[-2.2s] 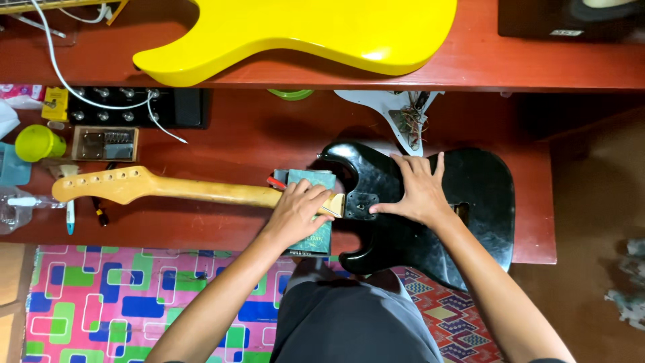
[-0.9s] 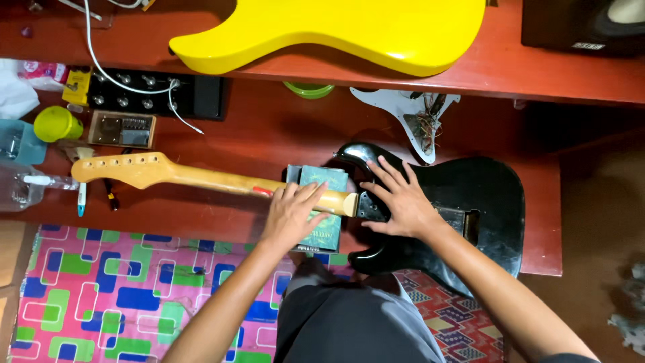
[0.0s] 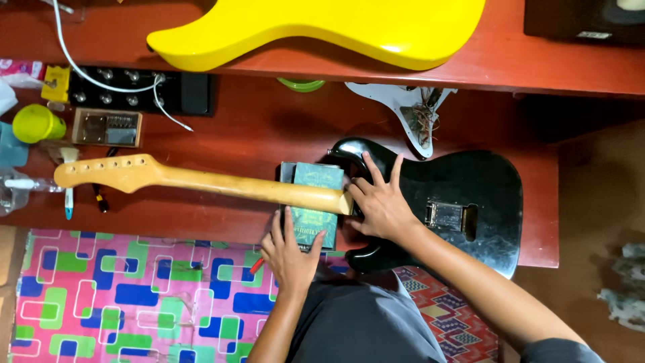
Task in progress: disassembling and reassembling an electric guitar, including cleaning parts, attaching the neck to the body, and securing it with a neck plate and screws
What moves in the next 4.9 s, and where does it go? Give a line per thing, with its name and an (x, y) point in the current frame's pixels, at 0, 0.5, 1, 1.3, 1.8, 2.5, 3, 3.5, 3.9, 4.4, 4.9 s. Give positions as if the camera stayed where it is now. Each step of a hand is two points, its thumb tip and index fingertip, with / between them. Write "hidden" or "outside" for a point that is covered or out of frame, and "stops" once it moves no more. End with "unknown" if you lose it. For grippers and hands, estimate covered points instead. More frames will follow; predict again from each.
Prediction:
red-handled screwdriver: (258, 265) (248, 266) (253, 254) (253, 254) (256, 256) (286, 185) (297, 179) (273, 189) (164, 177) (19, 162) outside
left hand: (324, 234)/(287, 210) (316, 226)/(272, 207) (319, 226)/(290, 210) (319, 226)/(290, 209) (320, 227)/(284, 208) (342, 217)/(344, 188) (348, 218)/(354, 188) (328, 214)/(334, 188) (188, 212)/(226, 203) outside outside
right hand: (352, 223)/(350, 189) (351, 221)/(353, 193) (349, 221)/(352, 193) (349, 220)/(353, 194) (350, 220)/(352, 190) (366, 189)/(382, 141) (366, 189)/(382, 142) (365, 199)/(384, 153) (224, 239)/(221, 218) (71, 203)/(63, 203) (82, 139)/(95, 133)

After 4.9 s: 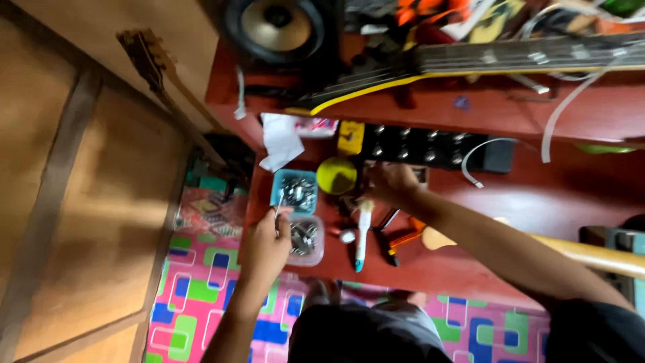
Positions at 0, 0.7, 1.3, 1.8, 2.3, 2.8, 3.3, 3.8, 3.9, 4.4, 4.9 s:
red-handled screwdriver: (278, 205) (271, 221) (446, 265) (629, 323) outside outside outside outside outside outside (473, 324)
metal neck plate: (380, 178) (384, 177) (501, 296) outside outside outside outside outside outside outside outside
left hand: (286, 217)/(293, 214) (270, 227)/(284, 219) (487, 279)/(485, 278) outside outside outside outside outside outside outside (495, 323)/(499, 315)
right hand: (371, 191)/(380, 186) (375, 183)/(383, 168) (495, 294)/(516, 261) outside outside outside outside outside outside outside outside

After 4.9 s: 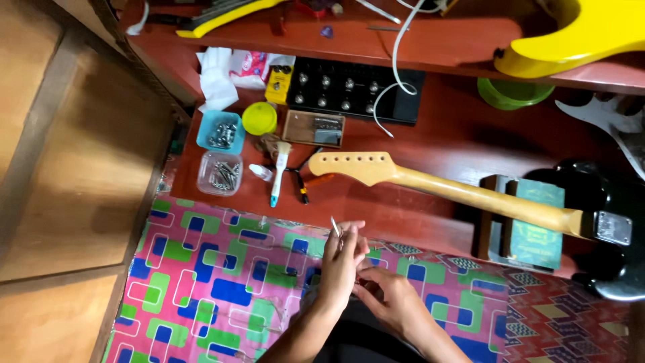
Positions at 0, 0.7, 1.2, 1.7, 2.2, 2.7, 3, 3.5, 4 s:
red-handled screwdriver: (337, 231) (174, 179) (190, 164) (195, 168) (190, 166) (187, 166) (187, 165) (189, 167) (170, 163)
left hand: (353, 229)/(363, 227) (176, 191)/(189, 187) (193, 183)/(195, 173) (200, 183)/(199, 179) (194, 181)/(194, 178) (191, 179)/(192, 177) (189, 179)/(192, 175) (191, 179)/(194, 175) (177, 172)/(181, 170)
right hand: (354, 289)/(353, 281) (227, 196)/(231, 189) (233, 184)/(239, 183) (221, 177)/(225, 175) (223, 174)/(225, 175) (219, 176)/(222, 171) (208, 158)/(210, 155) (227, 172)/(229, 177) (216, 164)/(215, 155)

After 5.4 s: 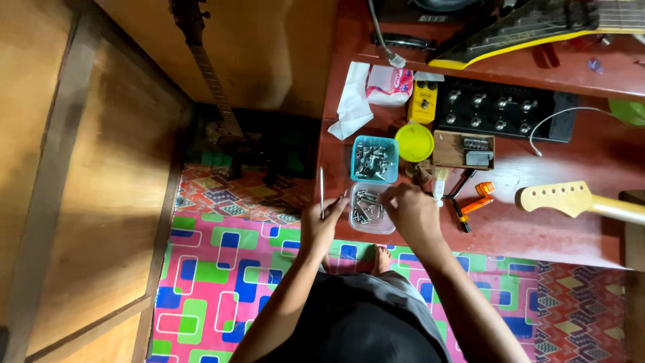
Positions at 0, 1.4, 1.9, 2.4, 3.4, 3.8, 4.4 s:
red-handled screwdriver: (321, 194) (331, 205) (332, 205) hidden hidden hidden hidden
long neck screw: hidden hidden hidden (452, 230) outside outside outside
small bunch of screws: (344, 196) (351, 208) (353, 207) (424, 234) (634, 211) outside outside
left hand: (351, 201)/(350, 201) (352, 214)/(349, 213) (358, 214)/(352, 214) (435, 234)/(431, 231) outside outside outside
right hand: (383, 200)/(386, 202) (366, 202)/(369, 201) (369, 202)/(373, 202) (428, 239)/(423, 234) outside outside outside

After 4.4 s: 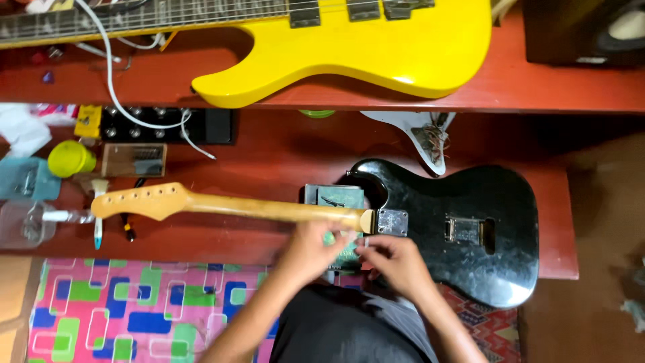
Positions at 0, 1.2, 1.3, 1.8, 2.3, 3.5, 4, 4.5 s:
red-handled screwdriver: hidden (242, 248) (243, 248) (234, 262) (259, 276) (524, 297) (474, 242) (463, 242)
long neck screw: (366, 243) (298, 253) (302, 244) (400, 237) (408, 231) (433, 233) (418, 234) (423, 234)
left hand: (346, 238)/(348, 235) (267, 250)/(261, 245) (266, 251)/(263, 246) (253, 264)/(256, 258) (275, 282)/(284, 277) (471, 264)/(491, 271) (419, 238)/(417, 230) (416, 241)/(416, 231)
right hand: (361, 249)/(358, 243) (313, 263)/(314, 248) (319, 261)/(321, 253) (420, 241)/(419, 232) (412, 238)/(412, 227) (524, 297)/(517, 283) (475, 240)/(470, 236) (454, 244)/(461, 238)

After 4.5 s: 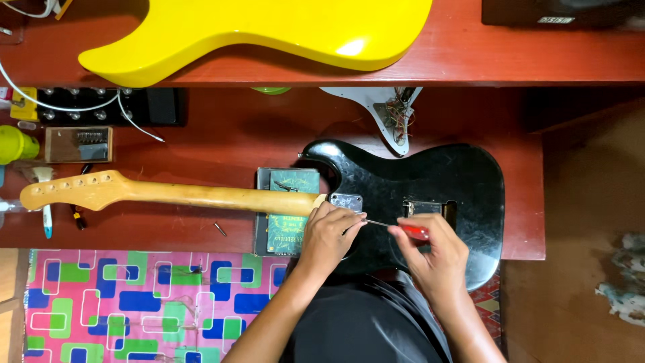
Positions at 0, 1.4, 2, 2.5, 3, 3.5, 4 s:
red-handled screwdriver: (401, 229) (402, 216) (404, 215) (392, 222) (398, 222) stops
long neck screw: (364, 220) hidden hidden (357, 231) (355, 229) (359, 228) (362, 228)
left hand: (366, 224)/(365, 214) (414, 227)/(422, 195) (400, 223)/(404, 211) (352, 225)/(355, 198) (343, 226)/(347, 196) (328, 227)/(320, 199) (337, 223)/(336, 200)
right hand: (392, 231)/(400, 224) (396, 222)/(405, 211) (414, 230)/(423, 210) (406, 235)/(398, 210) (415, 236)/(408, 219) (417, 238)/(405, 218) (405, 234)/(426, 226)

